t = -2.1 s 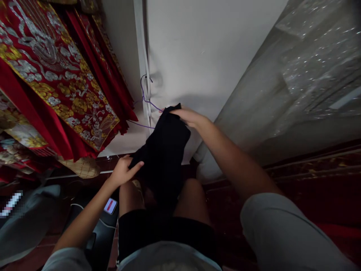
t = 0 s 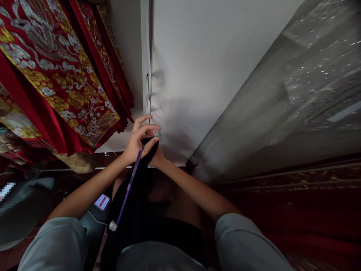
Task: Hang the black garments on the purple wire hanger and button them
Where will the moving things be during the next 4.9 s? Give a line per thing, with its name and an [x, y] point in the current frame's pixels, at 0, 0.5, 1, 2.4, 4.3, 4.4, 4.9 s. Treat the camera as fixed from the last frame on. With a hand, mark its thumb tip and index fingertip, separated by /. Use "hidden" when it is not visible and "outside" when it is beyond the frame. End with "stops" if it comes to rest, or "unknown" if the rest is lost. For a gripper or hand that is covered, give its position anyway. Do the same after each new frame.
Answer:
black vest: [135, 188] [153, 151] [159, 150] [163, 144] [163, 146] [154, 156] [147, 163]
purple wire hanger: [134, 172] [166, 105] [150, 115] [167, 108] stops
left hand: [160, 139]/[159, 130] [106, 135]/[118, 139] [152, 158]/[154, 152] [153, 123]/[153, 125] [120, 123]/[120, 125] [121, 133]/[120, 134] [146, 143]/[148, 138]
right hand: [138, 153]/[134, 141] [183, 125]/[195, 111] [181, 134]/[187, 113] [163, 165]/[169, 170] [198, 122]/[199, 126] [179, 142]/[182, 143] [142, 153]/[140, 141]

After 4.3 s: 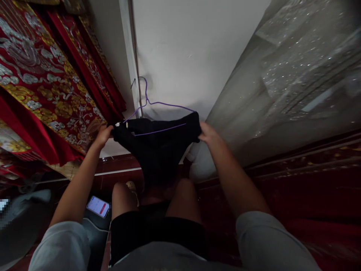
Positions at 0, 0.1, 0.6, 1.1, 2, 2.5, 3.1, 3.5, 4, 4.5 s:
black vest: [157, 148] [149, 158] [141, 167] [152, 164] [152, 156] [163, 144] [156, 146] [142, 150] [124, 168] [144, 151]
purple wire hanger: [152, 117] [152, 117] [152, 117] [152, 117] [150, 115] [144, 109] [141, 108] [128, 121] [110, 149] [114, 106]
left hand: [113, 129]/[113, 131] [115, 139]/[113, 140] [138, 147]/[140, 142] [136, 170]/[140, 169] [119, 126]/[126, 124] [122, 115]/[117, 113] [121, 114]/[123, 112] [142, 130]/[145, 124] [96, 141]/[102, 141] [107, 109]/[102, 96]
right hand: [188, 122]/[190, 126] [172, 142]/[175, 143] [135, 157]/[133, 145] [153, 123]/[149, 120] [182, 126]/[187, 109] unknown

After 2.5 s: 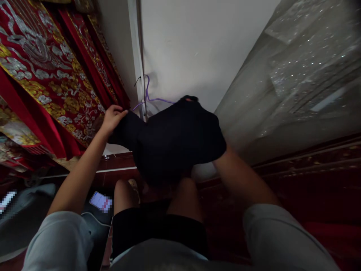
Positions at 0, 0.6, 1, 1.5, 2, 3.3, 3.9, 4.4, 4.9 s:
black vest: [166, 142] [159, 143] [146, 145] [127, 163] [148, 147] [153, 134] [155, 136] [154, 137] [161, 146]
purple wire hanger: [149, 105] [146, 104] [133, 116] [117, 144] [121, 101] [148, 120] stops
left hand: [126, 111]/[122, 110] [125, 111]/[127, 109] [147, 126]/[149, 121] [102, 135]/[107, 136] [113, 104]/[108, 91] [154, 176]/[154, 176] [160, 184]/[161, 182] [156, 182]/[159, 181] [138, 119]/[140, 118]

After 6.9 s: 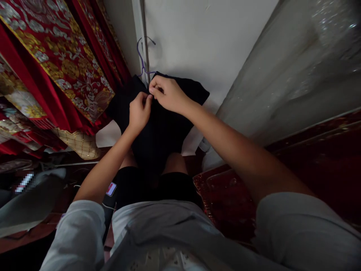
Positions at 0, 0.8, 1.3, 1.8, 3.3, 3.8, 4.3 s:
black vest: [158, 124] [166, 115] [156, 130] [134, 145] [156, 133] [165, 112] [158, 99]
purple wire hanger: [146, 74] [146, 74] [146, 74] [146, 74] [157, 82] [148, 71] [129, 61]
left hand: [154, 94]/[151, 102] [141, 91]/[136, 86] [125, 101]/[124, 103] [133, 123]/[133, 128] [131, 97]/[134, 94] [126, 83]/[127, 85] [118, 77]/[113, 84]

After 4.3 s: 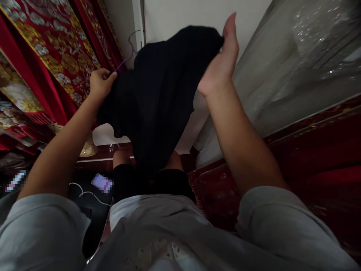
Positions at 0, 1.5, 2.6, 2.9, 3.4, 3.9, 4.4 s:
black vest: [155, 98] [145, 120] [147, 113] [145, 120] [160, 109] [161, 108] [161, 111]
purple wire hanger: [129, 60] [158, 78] [152, 77] stops
left hand: [116, 75]/[111, 81] [118, 112]/[129, 116] [135, 138]/[137, 138] [132, 141]/[119, 134] [165, 148]/[168, 143] [167, 148]/[168, 149] [149, 75]/[144, 82]
right hand: [226, 14]/[188, 37] [171, 108]/[182, 93] [154, 140]/[158, 148] [164, 140]/[170, 150] [162, 143]/[167, 151] [161, 155]/[168, 149] [154, 156]/[162, 159]

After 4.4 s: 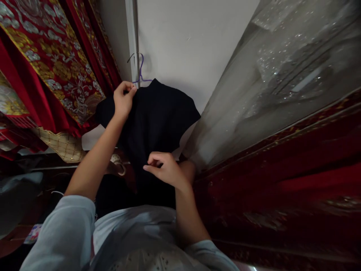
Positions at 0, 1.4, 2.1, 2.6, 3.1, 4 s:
black vest: [151, 122] [146, 132] [163, 127] [148, 147] [124, 152] [145, 146]
left hand: [141, 88]/[137, 94] [146, 106]/[142, 109] [141, 105]/[128, 89] unknown
right hand: [143, 165]/[151, 168] [144, 99]/[145, 104] unknown

